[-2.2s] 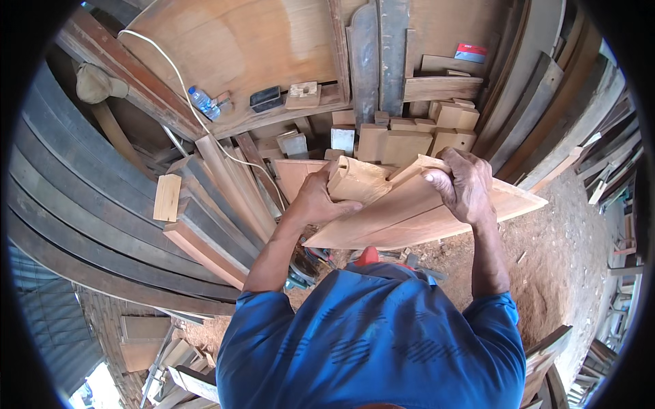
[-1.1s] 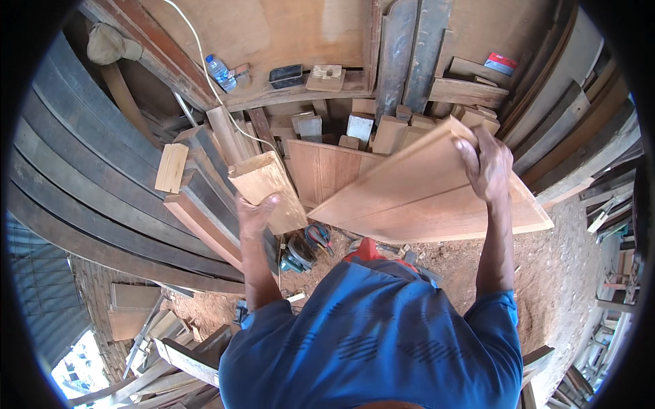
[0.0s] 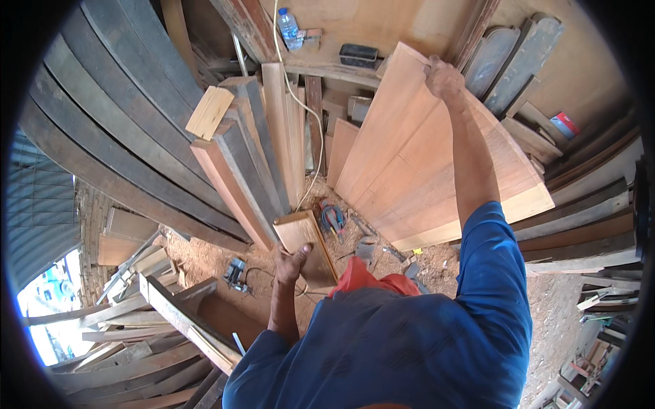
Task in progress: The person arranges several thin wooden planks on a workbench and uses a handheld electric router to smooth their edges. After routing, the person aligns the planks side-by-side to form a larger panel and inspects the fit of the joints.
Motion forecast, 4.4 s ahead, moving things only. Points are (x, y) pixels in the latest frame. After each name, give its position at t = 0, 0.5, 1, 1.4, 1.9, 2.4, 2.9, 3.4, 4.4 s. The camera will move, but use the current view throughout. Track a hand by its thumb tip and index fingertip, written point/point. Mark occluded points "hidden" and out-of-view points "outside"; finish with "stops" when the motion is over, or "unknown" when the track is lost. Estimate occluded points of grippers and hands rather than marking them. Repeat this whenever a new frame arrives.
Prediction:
large glued wooden panel: (425, 164) (432, 152) (421, 238) stops
short grooved wood block: (307, 245) (325, 257) (341, 248) (380, 250) (388, 272) (403, 262) (368, 270) (387, 251) (272, 283)
left hand: (308, 246)/(303, 232) (331, 257)/(326, 242) (362, 254)/(357, 236) (385, 263)/(387, 254) (369, 306)/(366, 300) (354, 355)/(348, 351) (324, 368)/(314, 369) (332, 366)/(335, 366) (269, 369)/(273, 364)
right hand: (426, 69)/(433, 62) (456, 80)/(461, 63) (428, 157)/(432, 148) (434, 286)/(417, 284) (407, 311)/(400, 301) (408, 291)/(412, 287) (374, 303)/(376, 292) (386, 281)/(390, 273) (263, 320)/(267, 317)

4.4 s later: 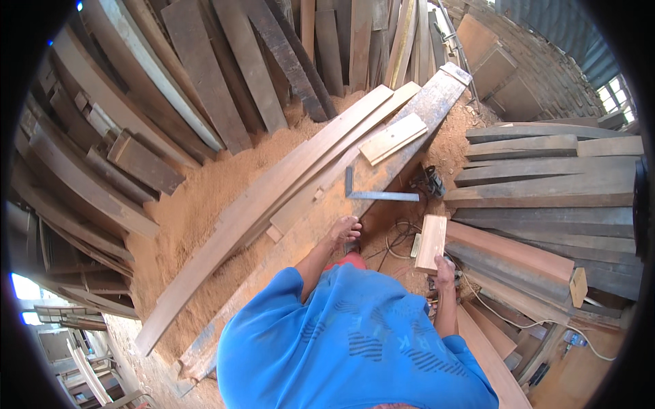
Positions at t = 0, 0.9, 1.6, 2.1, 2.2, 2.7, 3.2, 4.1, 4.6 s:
short grooved wood block: (432, 243) (346, 191) (449, 219) (468, 209) (472, 196) (455, 173) stops
metal try square: (374, 194) (374, 194) (375, 199) (371, 213) (371, 213) (377, 209) (363, 186) (350, 223) (364, 225)
left hand: (356, 217)/(356, 219) (332, 178)/(323, 166) (358, 202)/(354, 187) (363, 215)/(351, 205) (363, 214)/(351, 207) (370, 207)/(358, 208) (348, 184)/(340, 183) (329, 210)/(328, 211) (342, 221)/(330, 225)
right hand: (436, 255)/(430, 254) (353, 188)/(344, 192) (455, 208)/(456, 210) (489, 187)/(493, 188) (498, 175)/(502, 177) (405, 195)/(406, 194) (388, 190)/(393, 187) (370, 169)/(374, 154) (382, 163)/(381, 147)

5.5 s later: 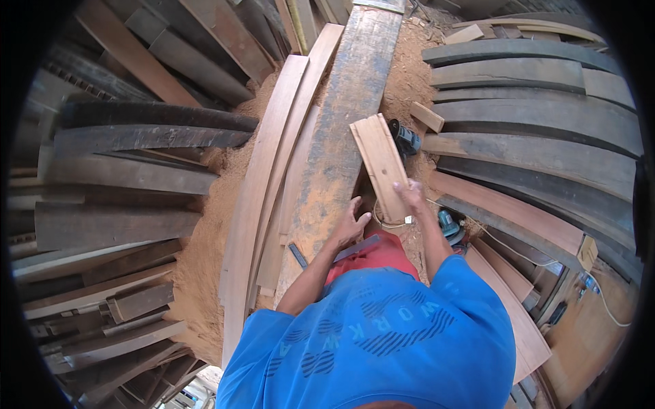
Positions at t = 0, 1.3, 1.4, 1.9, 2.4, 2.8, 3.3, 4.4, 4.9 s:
metal try square: (348, 252) (320, 265) (317, 266) (312, 225) (332, 211) (339, 212) (330, 213) (226, 240) (233, 188)
pale grooved board offcut: (382, 167) (429, 179) stops
long mortised wooden plank: (254, 194) (254, 194) (254, 194) (254, 194) (254, 194) (236, 281) (233, 284) (237, 301) (252, 272)
left hand: (370, 216)/(358, 197) (304, 242)/(285, 233) (298, 262)/(280, 253) (305, 301)/(282, 288) (277, 287)/(258, 278) (250, 300)/(232, 286) (254, 306)/(228, 284) (257, 318)/(243, 290) (260, 323)/(251, 295)
right hand: (395, 185)/(394, 184) (356, 253)/(356, 236) (351, 261)/(355, 248) (341, 229)/(348, 231) (339, 227)/(344, 227) (352, 233)/(359, 225) (339, 238)/(344, 236) (240, 250)/(249, 246) (255, 207)/(272, 205)

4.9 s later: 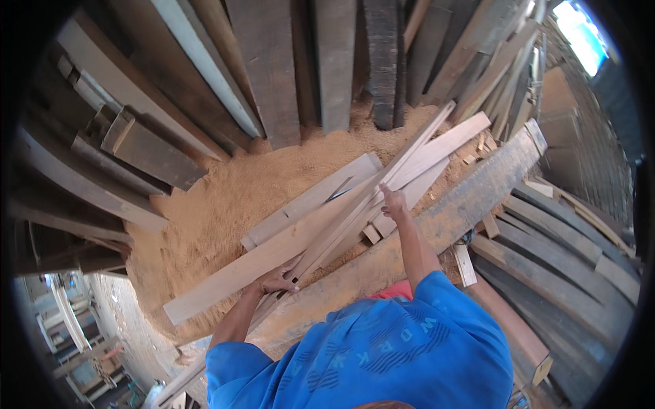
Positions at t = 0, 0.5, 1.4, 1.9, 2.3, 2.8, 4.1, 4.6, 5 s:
long mortised wooden plank: (330, 237) (338, 268) (370, 268) (386, 272) (373, 265) (378, 256) (392, 254) (391, 262) (388, 261)
left hand: (296, 293)/(298, 257) (318, 293)/(320, 260) (340, 322)/(346, 284) (331, 329)/(336, 301) (328, 325)/(325, 295) (325, 320)/(320, 292) (345, 312)/(352, 282) stops
right hand: (378, 185)/(383, 196) (393, 196)/(394, 191) (440, 231)/(438, 232) (428, 252)/(429, 257) (419, 246)/(423, 254) (420, 247)/(422, 252) (427, 248)/(425, 251) (430, 249)/(429, 253) (423, 250)/(421, 254)

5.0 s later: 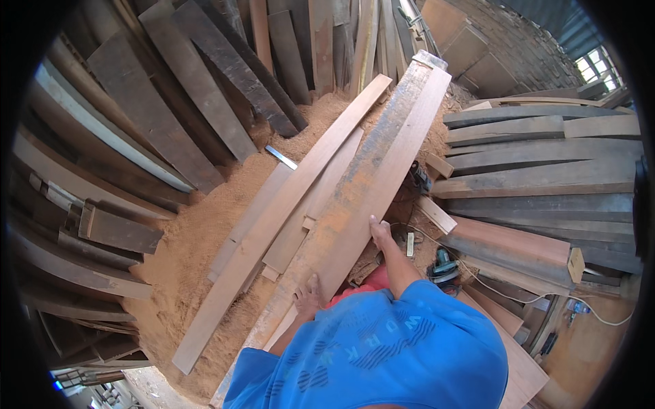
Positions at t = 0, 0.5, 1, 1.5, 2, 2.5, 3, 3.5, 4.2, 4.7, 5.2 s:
long mortised wooden plank: (350, 245) (343, 243) (320, 257) (315, 264) (264, 235) (245, 230) (244, 234) (237, 209) stops
wide tenoned wooden plank: (289, 241) (289, 241) (289, 241) (289, 241) (289, 241) (289, 241) (289, 241) (289, 241) (297, 247) (294, 234) (297, 217)
pinkish tenoned wooden plank: (334, 178) (334, 178) (334, 178) (334, 178) (334, 178) (334, 178) (334, 178) (334, 178) (334, 178) (333, 177) (349, 153)
left hand: (323, 306)/(313, 275) (328, 301)/(311, 271) (307, 303)/(293, 282) (286, 325)/(286, 308) (243, 296)/(236, 279) (216, 282)/(215, 267) (219, 281)/(216, 270) (214, 266)/(204, 261) (279, 276)/(278, 283) (274, 271)/(277, 282) (269, 257)/(271, 264)
right hand: (370, 217)/(373, 223) (369, 212)/(375, 214) (355, 189)/(369, 192) (356, 191)/(367, 191) (300, 158)/(312, 157) (283, 157)/(292, 158) (281, 164)/(292, 166) (315, 167)/(318, 171) (336, 193)/(337, 193) (330, 204)/(332, 210) (307, 214)/(301, 223)

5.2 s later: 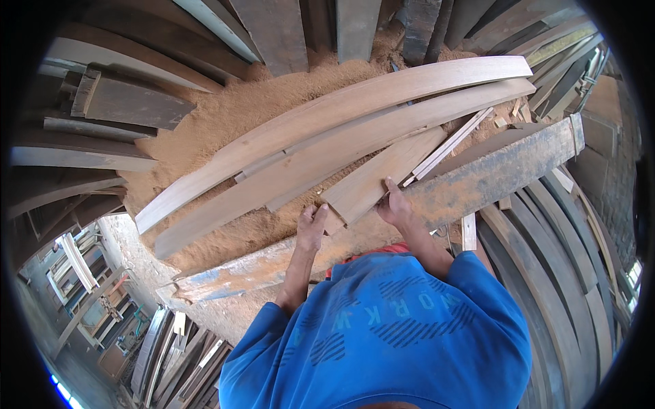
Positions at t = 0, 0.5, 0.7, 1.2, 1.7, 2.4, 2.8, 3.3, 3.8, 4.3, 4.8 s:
wide tenoned wooden plank: (379, 179) (372, 205) (361, 231) (381, 257) (450, 245) (496, 222) (494, 211) (511, 179) (525, 175) (533, 159) (524, 165)
left hand: (325, 206)/(323, 215) (323, 242)/(318, 253) (306, 265)/(302, 274) (359, 259)/(374, 248) (426, 264)/(434, 231) (467, 244)/(461, 224) (469, 233)/(472, 213) (470, 206)/(481, 176) (469, 207)/(495, 181) (516, 169)/(525, 152) (528, 174)/(535, 159)
right hand: (386, 176)/(373, 177) (381, 195)/(375, 193) (375, 216)/(369, 210) (393, 258)/(389, 250) (450, 262)/(450, 250) (483, 236)/(479, 225) (492, 211)/(474, 204) (496, 186)/(489, 190) (454, 227)/(450, 227) (467, 230)/(466, 228) (472, 195)/(470, 190)

